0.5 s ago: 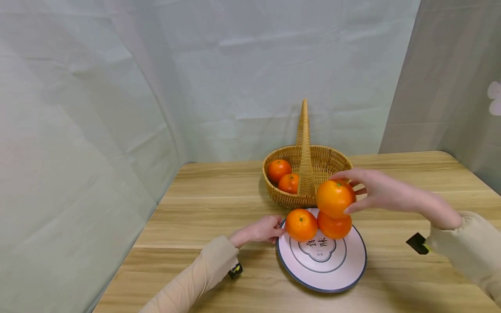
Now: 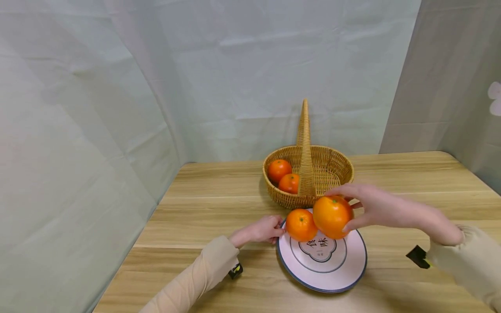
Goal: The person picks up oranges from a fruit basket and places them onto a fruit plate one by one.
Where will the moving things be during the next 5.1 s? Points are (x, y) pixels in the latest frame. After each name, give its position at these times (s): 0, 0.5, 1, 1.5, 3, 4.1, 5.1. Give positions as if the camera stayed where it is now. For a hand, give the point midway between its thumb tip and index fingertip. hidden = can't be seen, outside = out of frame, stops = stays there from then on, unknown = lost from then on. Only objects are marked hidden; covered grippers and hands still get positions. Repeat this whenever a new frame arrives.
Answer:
large yellowish orange: (333, 217) (334, 226) (337, 234) (338, 245) (340, 262) (342, 260) (344, 259)
right hand: (324, 214) (326, 227) (329, 234) (331, 245) (331, 264) (335, 260) (338, 242)

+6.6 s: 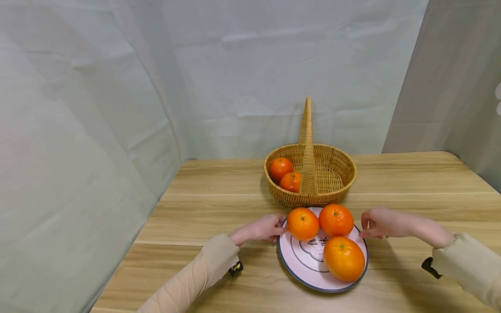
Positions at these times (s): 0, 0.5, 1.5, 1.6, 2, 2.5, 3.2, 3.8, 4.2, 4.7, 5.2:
left hand: (277, 232) (277, 231) (276, 232) (277, 231) (274, 224) (267, 205) (270, 181) (280, 174) (284, 174) (287, 176) (288, 178)

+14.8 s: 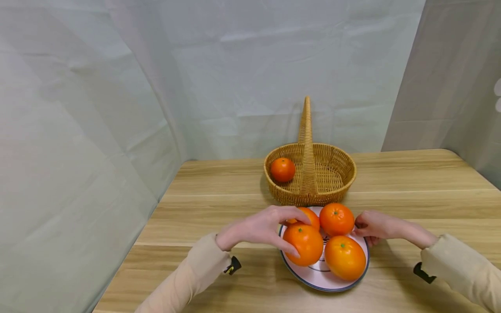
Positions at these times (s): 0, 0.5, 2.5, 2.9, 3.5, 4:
medium deep-colored orange: (303, 244) (304, 249) (305, 255) stops
left hand: (296, 242) (299, 247) (301, 256) (301, 256) (301, 255) (302, 250)

